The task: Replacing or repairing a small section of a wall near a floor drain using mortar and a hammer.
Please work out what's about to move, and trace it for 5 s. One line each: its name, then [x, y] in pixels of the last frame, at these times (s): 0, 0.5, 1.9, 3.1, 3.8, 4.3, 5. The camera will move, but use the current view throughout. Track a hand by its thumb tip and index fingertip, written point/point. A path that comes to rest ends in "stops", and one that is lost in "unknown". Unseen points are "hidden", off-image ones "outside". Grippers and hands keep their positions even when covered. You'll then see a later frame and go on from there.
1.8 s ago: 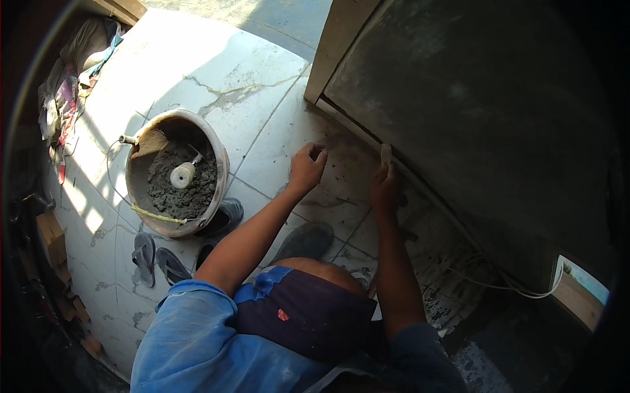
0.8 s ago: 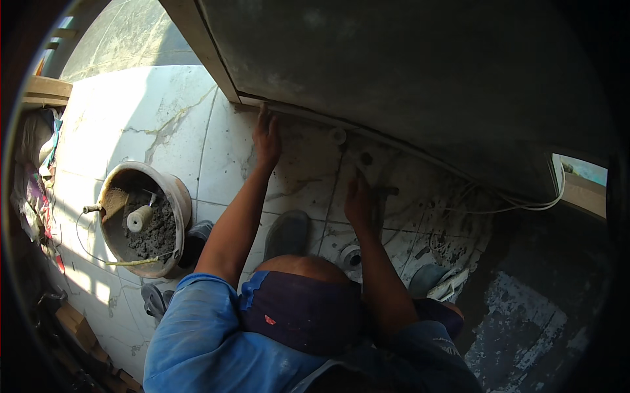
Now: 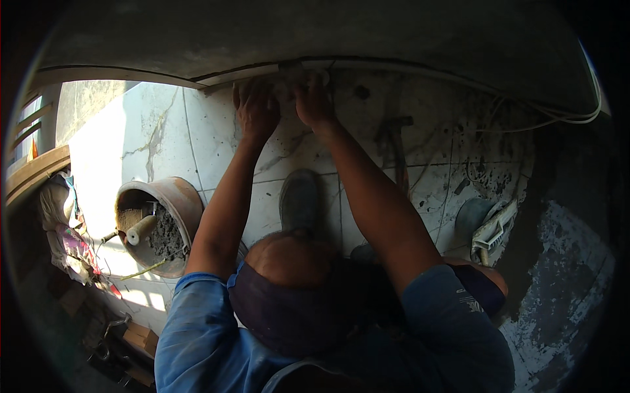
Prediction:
pointed grey scraper shard: [292, 73] [247, 74] [298, 70] [366, 93] [441, 90] [426, 84] [389, 75]
left hand: [274, 97]/[272, 84] [249, 80]/[261, 77] [305, 69]/[311, 70] [369, 89]/[361, 92] [311, 166]/[309, 156] [308, 184]/[305, 168] [308, 185]/[304, 170]
right hand: [292, 83]/[297, 75] [252, 85]/[254, 86] [308, 83]/[306, 71] [359, 102]/[359, 99] [430, 96]/[441, 91] [419, 83]/[424, 75] [399, 77]/[404, 73]

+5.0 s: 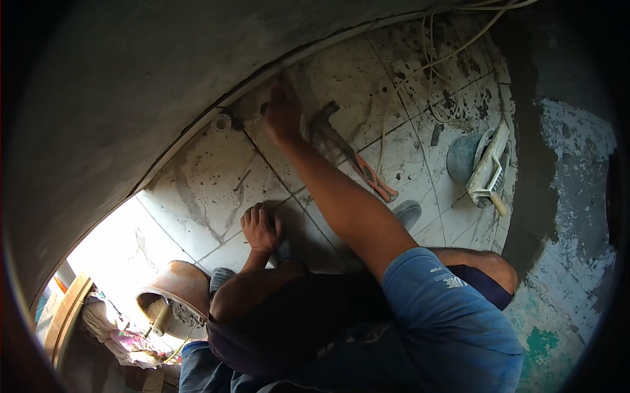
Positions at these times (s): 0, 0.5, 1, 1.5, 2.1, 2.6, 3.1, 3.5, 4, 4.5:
pointed grey scraper shard: [280, 79] [359, 44] [356, 37] [278, 86] [285, 106] [281, 104] [332, 71] [297, 96] [238, 128] [250, 119]
left hand: [276, 217]/[265, 206] [276, 217]/[265, 206] [276, 217]/[266, 208] [277, 215]/[267, 205] [279, 217]/[268, 206] [279, 212]/[267, 200] [265, 155]/[256, 143] [242, 128]/[230, 116] [214, 155]/[210, 148] [214, 148]/[211, 139]
right hand: [288, 74]/[296, 63] [350, 45]/[366, 35] [346, 47]/[353, 35] [269, 95]/[284, 83] [289, 103]/[279, 102] [286, 92]/[277, 95] [327, 85]/[331, 69] [280, 114]/[284, 93] [238, 143]/[244, 122] [252, 138]/[260, 114]

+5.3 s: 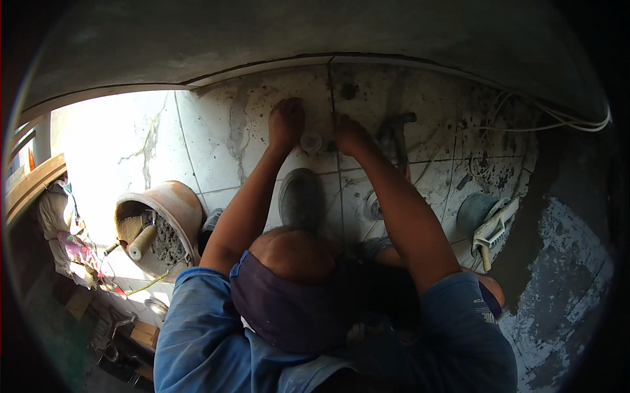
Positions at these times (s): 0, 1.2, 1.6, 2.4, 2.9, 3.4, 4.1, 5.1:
pointed grey scraper shard: [338, 120] [341, 142] [349, 157] [329, 155] [345, 195] stops
thin metal nail: [297, 139] [297, 139] [297, 139] [322, 114] [337, 101] [334, 82] [332, 80] [329, 97]
left hand: [298, 108]/[300, 102] [271, 142]/[268, 131] [233, 154]/[227, 150] [288, 161]/[287, 160] [308, 116]/[300, 111] [304, 147]/[300, 143] [314, 172]/[309, 162] unknown
right hand: [341, 136]/[341, 120] [343, 158]/[347, 147] [349, 169]/[354, 159] [319, 160]/[323, 137] [340, 111]/[344, 104] [335, 94]/[337, 87] [330, 90]/[333, 88] [328, 98]/[331, 100]

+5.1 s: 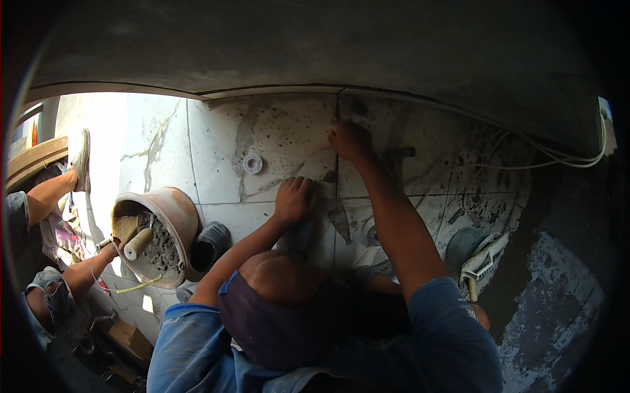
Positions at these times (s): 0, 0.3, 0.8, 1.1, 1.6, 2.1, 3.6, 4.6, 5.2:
pointed grey scraper shard: [340, 222] [340, 222] [340, 222] [340, 222] [337, 217] [327, 202] [341, 118] [341, 145] [331, 134]
thin metal nail: [334, 125] [343, 119] [346, 153] [321, 159] [281, 169] hidden hidden hidden hidden
right hand: [333, 126]/[336, 129] [340, 123]/[343, 124] [349, 156]/[348, 152] [345, 156]/[343, 157] [333, 229]/[350, 216] [334, 200]/[333, 199] [337, 129]/[344, 125] [345, 140]/[344, 138] [334, 143]/[323, 144]

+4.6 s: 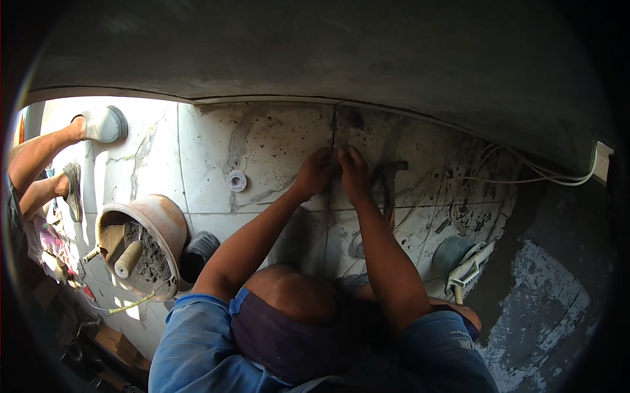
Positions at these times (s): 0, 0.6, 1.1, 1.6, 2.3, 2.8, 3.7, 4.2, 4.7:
pointed grey scraper shard: [336, 157] [327, 146] [325, 146] [321, 135] [315, 123] [320, 141] [321, 141] [318, 130] [318, 136]
left hand: [334, 161]/[333, 154] [318, 154]/[321, 150] [319, 150]/[319, 152] [306, 168]/[308, 155] [306, 147]/[305, 144] [305, 147]/[302, 143] [309, 140]/[303, 140] [302, 144]/[299, 142] [306, 145]/[303, 139]
right hand: [340, 153]/[338, 149] [328, 154]/[317, 155] [324, 142]/[312, 149] [314, 151]/[306, 148] [314, 144]/[304, 139] [317, 139]/[311, 147] [316, 138]/[320, 148] [313, 141]/[316, 151] [317, 143]/[310, 150]

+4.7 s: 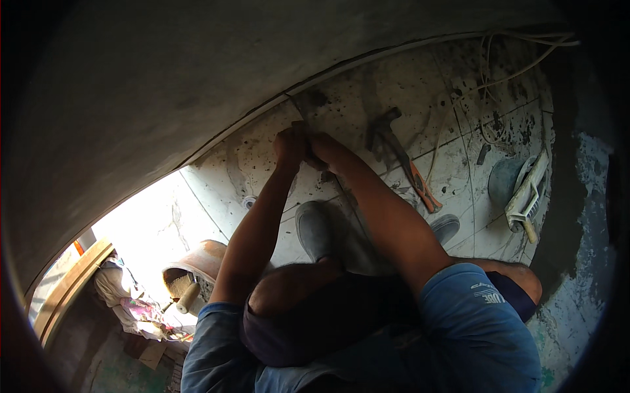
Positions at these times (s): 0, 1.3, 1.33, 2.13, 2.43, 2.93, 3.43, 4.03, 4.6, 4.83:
pointed grey scraper shard: [300, 130] [302, 125] [301, 125] [307, 126] [303, 122] [300, 117] [303, 115] [312, 103] [320, 117] [319, 102]
left hand: [302, 141]/[298, 137] [296, 127]/[298, 123] [296, 127]/[299, 123] [303, 127]/[305, 125] [302, 123]/[304, 122] [297, 116]/[301, 117] [302, 114]/[302, 118] [256, 168]/[254, 168] [248, 191]/[243, 190] [255, 197]/[247, 195]
right hand: [302, 136]/[303, 145] [299, 133]/[301, 128] [300, 133]/[302, 128] [308, 137]/[308, 129] [304, 130]/[304, 123] [302, 127]/[302, 119] [302, 127]/[304, 118] [318, 115]/[318, 96] [325, 124]/[322, 107] [321, 110]/[321, 93]

